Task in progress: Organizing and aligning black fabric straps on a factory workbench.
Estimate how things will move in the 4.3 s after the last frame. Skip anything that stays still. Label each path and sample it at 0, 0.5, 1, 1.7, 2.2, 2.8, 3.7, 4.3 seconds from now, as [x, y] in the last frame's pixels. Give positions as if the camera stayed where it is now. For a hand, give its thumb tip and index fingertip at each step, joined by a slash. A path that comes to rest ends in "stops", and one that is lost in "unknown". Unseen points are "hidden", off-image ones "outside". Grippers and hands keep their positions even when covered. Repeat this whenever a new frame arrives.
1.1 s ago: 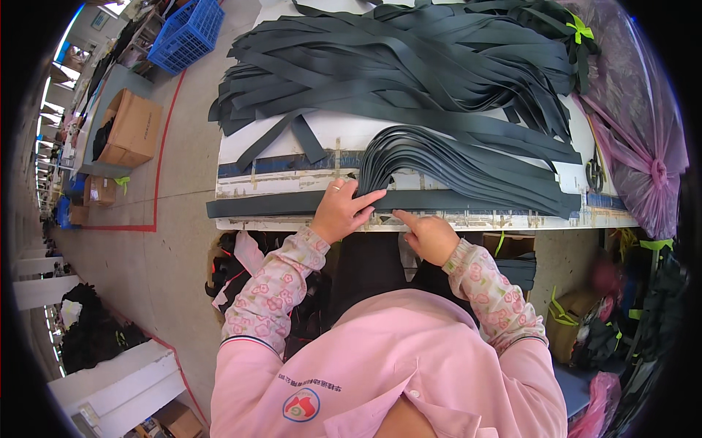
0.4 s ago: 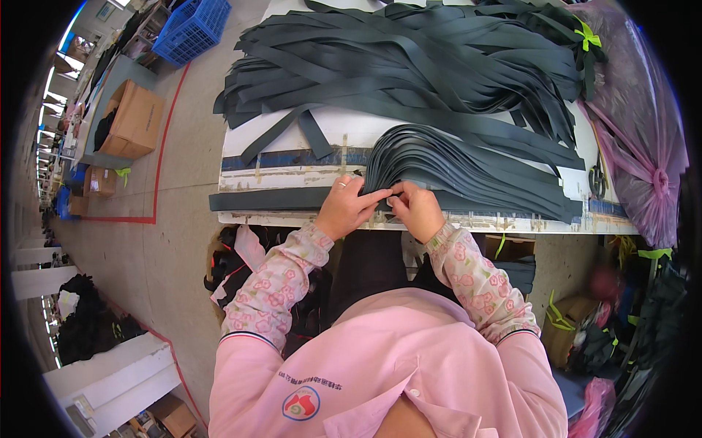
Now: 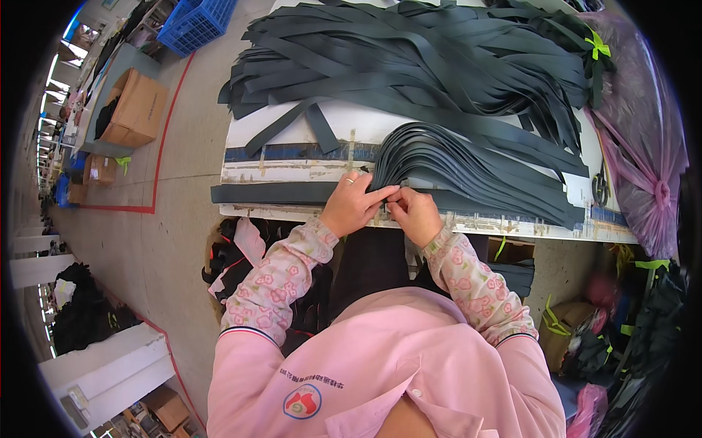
small white marking chalk: [396, 205] [396, 211] [479, 211] [482, 211] [442, 209] [389, 208] [483, 211] [477, 216]
right hand: [391, 206]/[393, 203] [403, 209]/[403, 207] [483, 210]/[484, 209] [483, 208]/[482, 208] [404, 221]/[397, 194] [393, 208]/[394, 205] [488, 209]/[488, 208] [481, 211]/[481, 210]

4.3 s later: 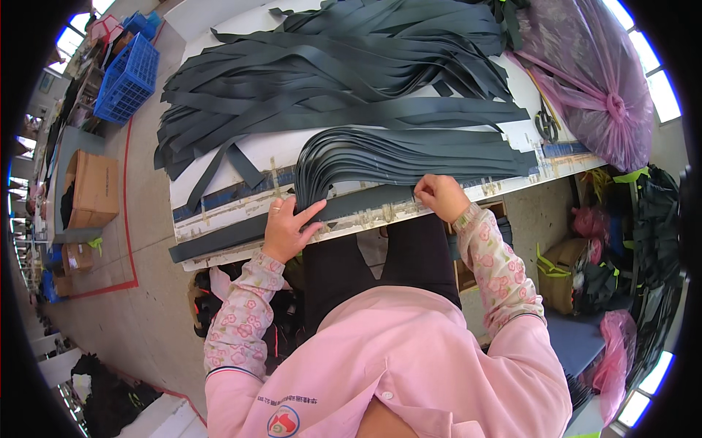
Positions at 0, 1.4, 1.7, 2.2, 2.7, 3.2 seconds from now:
stack of aligned black straps: [348, 153] [339, 155] [341, 154] [347, 155] [346, 155] [365, 144]
small white marking chalk: [418, 199] [328, 220] [361, 208] [418, 197] [418, 200] hidden
left hand: [320, 227]/[326, 203] [317, 218]/[329, 198] [317, 219]/[330, 200] [318, 226]/[325, 202] [317, 225]/[324, 202] [301, 194]/[317, 166]
right hand: [421, 193]/[421, 191] [329, 216]/[330, 214] [365, 205]/[364, 205] [422, 192]/[422, 192] [422, 196]/[422, 195] [368, 207]/[371, 196]

